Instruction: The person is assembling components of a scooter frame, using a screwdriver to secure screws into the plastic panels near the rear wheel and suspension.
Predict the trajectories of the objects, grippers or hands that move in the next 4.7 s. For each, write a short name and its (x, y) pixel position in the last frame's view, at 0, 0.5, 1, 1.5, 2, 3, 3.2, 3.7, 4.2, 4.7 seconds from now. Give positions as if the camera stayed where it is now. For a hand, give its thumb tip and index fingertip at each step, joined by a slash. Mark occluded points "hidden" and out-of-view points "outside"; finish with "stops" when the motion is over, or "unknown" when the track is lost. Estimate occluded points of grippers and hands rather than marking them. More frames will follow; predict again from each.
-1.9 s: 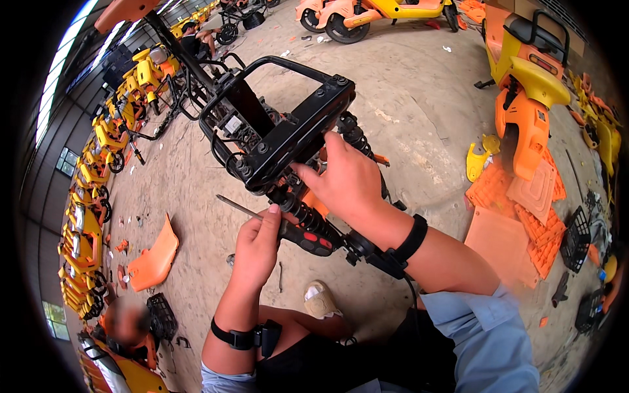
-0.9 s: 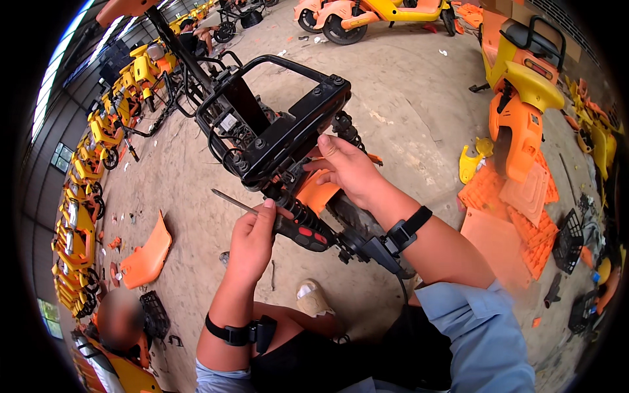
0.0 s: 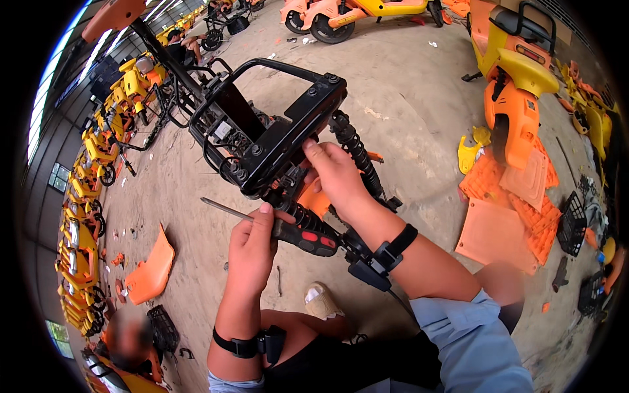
black and red screwdriver: (277, 228) (276, 231) (277, 238) (341, 230) (347, 212) (357, 196) (357, 195) (357, 194) (354, 197) (353, 197)
small black plastic cover: (309, 143) (307, 145) (340, 167) (357, 192) (381, 211) (390, 207) (389, 207) (389, 208) (387, 213) (387, 214)
left hand: (264, 204)/(290, 223) (260, 204)/(288, 222) (264, 211)/(289, 232) (339, 202)/(357, 234) (337, 184)/(351, 207) (314, 157)/(318, 149) stops
right hand: (309, 139)/(303, 158) (296, 146)/(301, 174) (344, 157)/(329, 164) (351, 166)/(338, 177) (373, 232)/(370, 225) (378, 215)/(381, 223) (376, 213)/(380, 222) (373, 219)/(383, 221) (374, 223)/(359, 226) (373, 224)/(360, 226)

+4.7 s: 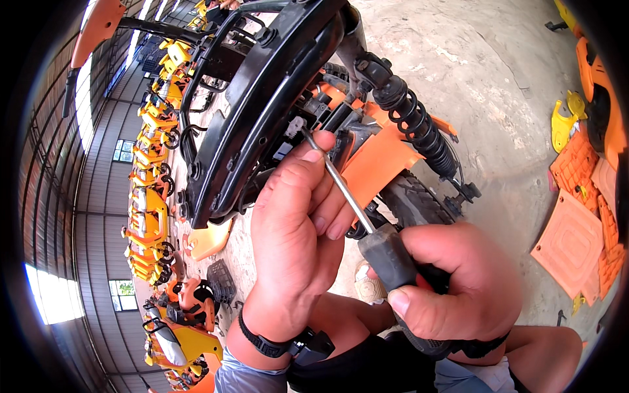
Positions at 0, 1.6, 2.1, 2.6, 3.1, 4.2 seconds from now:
black and red screwdriver: (378, 240) (306, 369) (391, 319) (396, 263) (391, 237) (394, 227)
small black plastic cover: (435, 277) hidden hidden hidden (468, 316) hidden
left hand: (309, 152)/(332, 135) (330, 256)/(344, 214) (351, 240)/(369, 231) (344, 182)/(387, 170) (341, 161)/(373, 141) (319, 152)/(361, 132)
right hand: (394, 308)/(387, 281) outside/(322, 348) (394, 362)/(396, 338) (398, 313)/(406, 307) (408, 340)/(427, 278) (423, 338)/(442, 262)

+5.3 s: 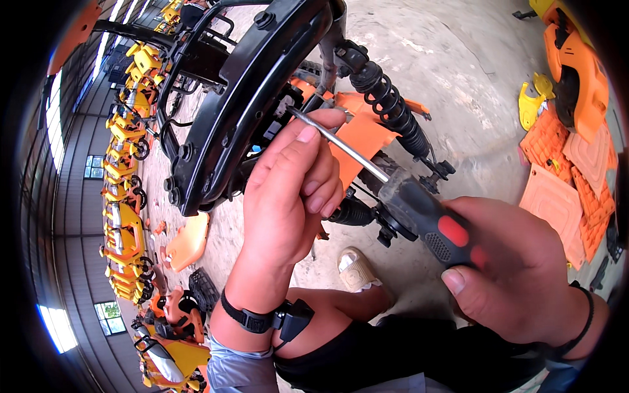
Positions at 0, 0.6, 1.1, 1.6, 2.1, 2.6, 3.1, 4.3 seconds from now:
black and red screwdriver: (395, 187) (387, 192) (395, 188) (378, 190) (384, 209) (400, 216) (371, 202) (304, 222)
small black plastic cover: hidden hidden hidden (491, 284) (489, 292) (474, 238) (459, 199) (412, 208)
left hand: (304, 131)/(342, 118) (308, 125)/(343, 113) (304, 131)/(335, 114) (301, 132)/(330, 115) (303, 143)/(336, 131) (341, 153)/(377, 165) (340, 170)/(377, 188) (289, 201)/(317, 204)
right hand: (455, 283)/(449, 212) (438, 283)/(435, 222) (451, 285)/(446, 220) (429, 300)/(433, 224) (433, 313)/(441, 253) (445, 318)/(453, 257) (470, 211)/(463, 188) (397, 250)/(404, 171)

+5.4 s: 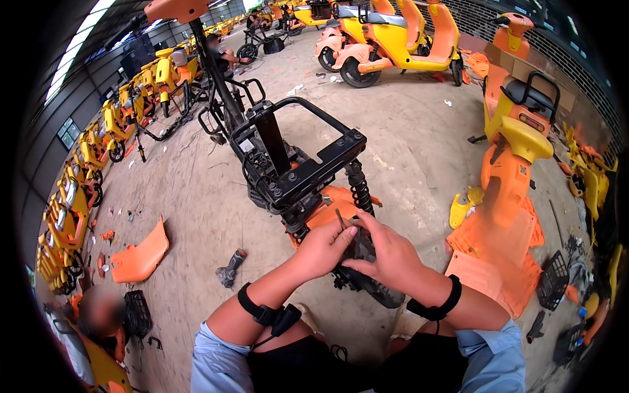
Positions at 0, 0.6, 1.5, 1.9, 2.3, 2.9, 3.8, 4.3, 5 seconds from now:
black and red screwdriver: (348, 241) (313, 231) (299, 238) stops
small black plastic cover: (362, 242) (343, 207) (329, 185) (328, 184) (327, 184) (326, 184) (325, 183) (321, 183) (319, 184)
left hand: (354, 229)/(357, 228) (315, 214)/(318, 226) (296, 224)/(299, 235) (295, 227)/(297, 238) (295, 228)/(298, 239) (294, 228)/(297, 238) (298, 227)/(300, 238) stops
right hand: (351, 263)/(361, 211) (332, 228)/(350, 195) (313, 198)/(340, 175) (313, 196)/(340, 173) (314, 196)/(340, 172) (312, 196)/(339, 172) (308, 193)/(332, 170) (334, 177)/(317, 178) (331, 175)/(315, 179)

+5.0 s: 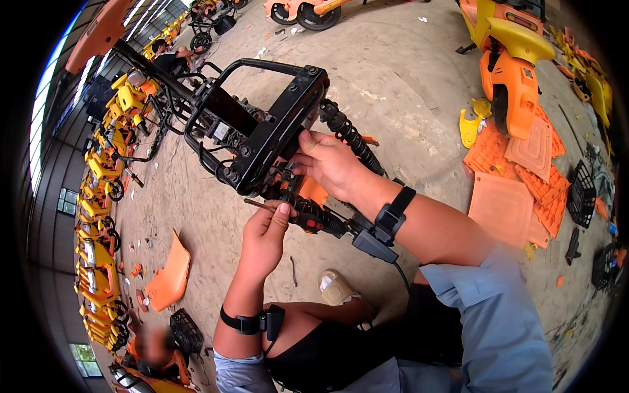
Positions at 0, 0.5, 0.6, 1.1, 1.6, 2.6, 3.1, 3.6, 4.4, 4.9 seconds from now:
black and red screwdriver: (292, 217) (295, 215) (296, 215) (300, 213) (295, 215) (319, 209) (406, 163) (398, 164) (395, 173) (392, 174)
small dark screw: hidden hidden hidden hidden hidden hidden (340, 187) (319, 179) stops
left hand: (286, 205)/(293, 216) (288, 205)/(296, 214) (289, 205)/(297, 214) (293, 202)/(302, 212) (288, 204)/(295, 214) (300, 188)/(318, 206) (332, 182)/(350, 162) (313, 180)/(326, 167) (307, 172)/(318, 175) (307, 173)/(317, 178)
right hand: (301, 130)/(287, 140) (301, 129)/(287, 141) (300, 129)/(287, 141) (298, 130)/(286, 141) (291, 145)/(277, 150) (325, 207)/(333, 194) (416, 189)/(415, 168) (425, 180)/(418, 161) (424, 184)/(417, 168) (423, 185)/(413, 167)

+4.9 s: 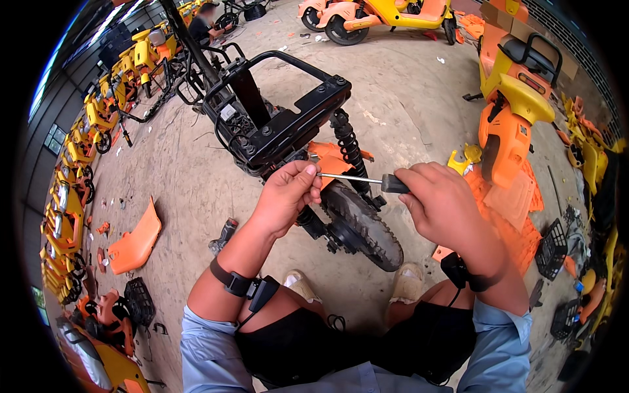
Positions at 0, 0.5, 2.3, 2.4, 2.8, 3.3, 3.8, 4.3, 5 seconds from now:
black and red screwdriver: (385, 183) (384, 180) (361, 180) (360, 180) (364, 206) (302, 235) hidden hidden (331, 237)
left hand: (311, 166)/(318, 173) (303, 163)/(317, 167) (292, 148)/(308, 146) (291, 147)/(308, 146) (308, 154)/(318, 153) (312, 176)/(314, 173) (309, 184)/(311, 178) (327, 174)/(328, 166) (332, 202)/(332, 196)
right hand: (409, 198)/(404, 180) (406, 196)/(402, 176) (382, 204)/(378, 183) (382, 204)/(377, 183) (372, 229)/(368, 204) (385, 313)/(388, 313) (391, 293)/(393, 295) (381, 298)/(383, 299) (359, 251)/(359, 240)

